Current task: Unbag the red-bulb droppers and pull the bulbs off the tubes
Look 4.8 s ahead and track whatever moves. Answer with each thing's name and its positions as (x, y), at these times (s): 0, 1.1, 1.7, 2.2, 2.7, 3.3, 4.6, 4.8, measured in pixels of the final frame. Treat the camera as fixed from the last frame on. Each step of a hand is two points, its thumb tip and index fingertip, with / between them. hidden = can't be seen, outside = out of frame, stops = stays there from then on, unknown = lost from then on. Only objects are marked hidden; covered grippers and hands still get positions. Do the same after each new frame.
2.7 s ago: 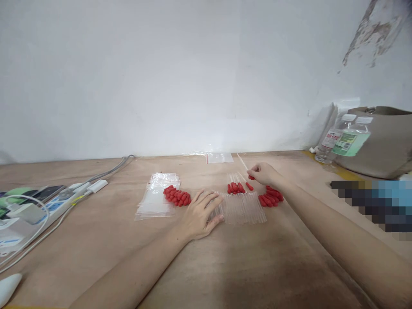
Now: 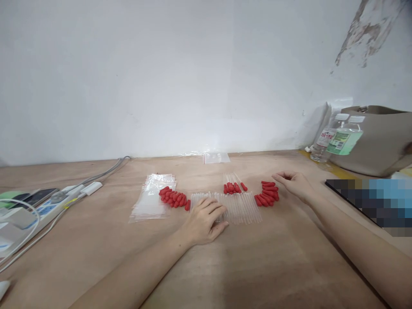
red rubber bulb: (244, 186) (244, 193) (232, 215) (232, 221) (250, 192) (265, 168) (267, 181) (267, 181)
clear dropper tube: (239, 179) (229, 189) (226, 214) (226, 220) (224, 212) (221, 202) hidden hidden
left hand: (227, 223)/(228, 212) (222, 218)/(227, 200) (221, 215)/(223, 214) (219, 218)/(220, 221) (214, 213)/(216, 214) (220, 212)/(227, 211) (226, 224)/(230, 214) (226, 221)/(229, 213)
right hand: (273, 176)/(273, 179) (238, 192)/(235, 186) (232, 216)/(230, 214) (236, 222)/(231, 219) (250, 215)/(239, 212) (267, 170)/(266, 169) unknown

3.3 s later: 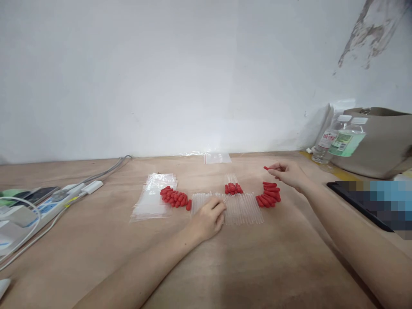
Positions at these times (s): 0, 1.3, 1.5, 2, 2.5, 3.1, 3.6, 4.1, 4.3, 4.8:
red rubber bulb: (267, 168) (269, 182) (269, 182) (269, 182) (269, 182) (269, 182) hidden hidden hidden hidden
red rubber bulb: (239, 188) (239, 188) (239, 188) (237, 213) (234, 223) (239, 223) (271, 169) (269, 180) stops
clear dropper tube: hidden hidden (235, 179) (228, 210) (228, 222) (229, 222) (213, 192) (216, 204) hidden hidden
left hand: (221, 212)/(228, 211) (227, 224)/(232, 214) (228, 222)/(230, 213) (220, 213)/(229, 207) (222, 223)/(223, 223) (222, 222)/(221, 224) (205, 201)/(214, 192) (220, 215)/(223, 209) (226, 224)/(225, 207) (224, 226)/(226, 209)

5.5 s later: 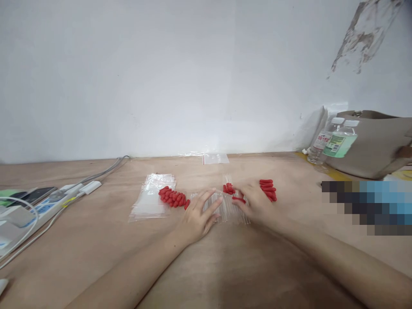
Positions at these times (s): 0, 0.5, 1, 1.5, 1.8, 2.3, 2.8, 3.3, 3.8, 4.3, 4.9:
red rubber bulb: (238, 200) (229, 216) (232, 223) (256, 185) (264, 166) (265, 178) (266, 180) (266, 180) (266, 180) (266, 180) hidden
clear dropper tube: (224, 196) (224, 216) (225, 223) (208, 194) (216, 197) hidden hidden hidden hidden hidden hidden
red rubber bulb: hidden hidden hidden hidden hidden hidden (229, 186) (230, 184) (232, 196) (232, 218) (237, 218)
clear dropper tube: hidden hidden hidden hidden hidden hidden hidden (227, 179) (222, 195) (226, 218) (228, 218)
left hand: (216, 215)/(223, 200) (218, 217)/(223, 212) (219, 221)/(218, 222) (203, 202)/(210, 194) (212, 203)/(220, 199) (230, 223)/(228, 203) (228, 224)/(227, 209) (228, 223)/(227, 209) (211, 204)/(221, 194) (221, 219)/(223, 218) (220, 218)/(221, 221)
right hand: (235, 197)/(232, 191) (229, 219)/(228, 219) (234, 224)/(232, 223) (254, 188)/(251, 186) (264, 171)/(261, 167) (267, 177)/(267, 177) (268, 169)/(269, 173) (225, 185)/(231, 182) (233, 197)/(227, 197) (232, 219)/(232, 219) (243, 217)/(235, 214)

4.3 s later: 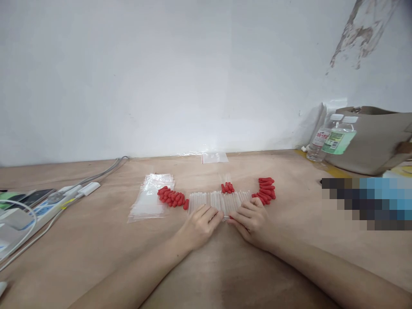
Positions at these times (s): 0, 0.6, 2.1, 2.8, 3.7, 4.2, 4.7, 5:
red rubber bulb: (230, 217) (235, 217) (265, 178) hidden hidden hidden hidden hidden
red rubber bulb: (231, 187) (231, 187) (231, 187) (231, 184) (228, 215) (231, 217) (255, 180) (270, 171)
clear dropper tube: hidden hidden hidden (227, 178) (222, 214) (225, 217) (208, 195) (205, 200)
left hand: (219, 218)/(222, 217) (218, 217)/(220, 220) (230, 224)/(231, 212) (227, 221)/(228, 215) (217, 217)/(222, 213) (220, 219)/(219, 220) (203, 200)/(206, 200) (202, 201)/(210, 194)
right hand: (231, 218)/(231, 218) (242, 216)/(234, 213) (265, 173)/(266, 176) (233, 185)/(232, 188) (226, 217)/(224, 213) (233, 217)/(232, 213) (254, 185)/(251, 182) (271, 173)/(269, 169)

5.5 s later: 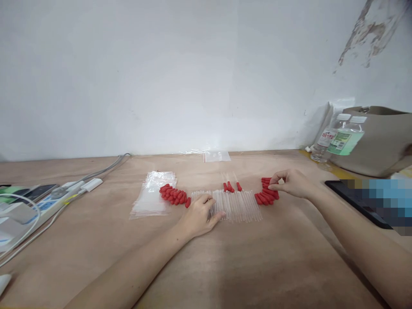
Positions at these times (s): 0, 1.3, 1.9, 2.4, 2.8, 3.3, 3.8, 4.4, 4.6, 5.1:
red rubber bulb: (239, 186) (237, 181) (233, 223) (237, 222) (263, 179) (269, 180) (268, 179) hidden hidden hidden
clear dropper tube: (236, 177) (224, 178) (225, 223) (226, 223) (205, 195) (212, 203) hidden hidden hidden hidden
clear dropper with red bulb: hidden hidden (229, 183) (229, 183) (229, 183) (229, 183) (229, 183) (229, 183) (228, 182) (222, 189)
left hand: (222, 212)/(218, 205) (207, 202)/(216, 191) (218, 223)/(217, 222) (217, 224)/(216, 227) (201, 200)/(204, 198) (213, 205)/(214, 204) (216, 210)/(215, 203) (213, 206)/(214, 204) (214, 206)/(214, 205) (212, 203)/(214, 189)
right hand: (269, 186)/(272, 187) (235, 184)/(236, 186) (235, 222)/(234, 222) (244, 223)/(236, 219) (263, 183)/(259, 180) (272, 179)/(273, 181) (272, 178)/(271, 182) (238, 179)/(231, 179) (233, 181)/(229, 183) (231, 191)/(226, 191)

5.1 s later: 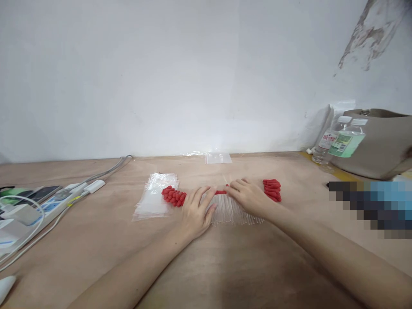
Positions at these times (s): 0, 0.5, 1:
clear dropper with red bulb: (225, 191) (225, 235) (227, 240)
left hand: (215, 205)/(217, 191) (220, 237)/(214, 236) (220, 241)/(213, 243)
right hand: (233, 193)/(228, 193) (233, 234)/(234, 238) (238, 241)/(234, 239)

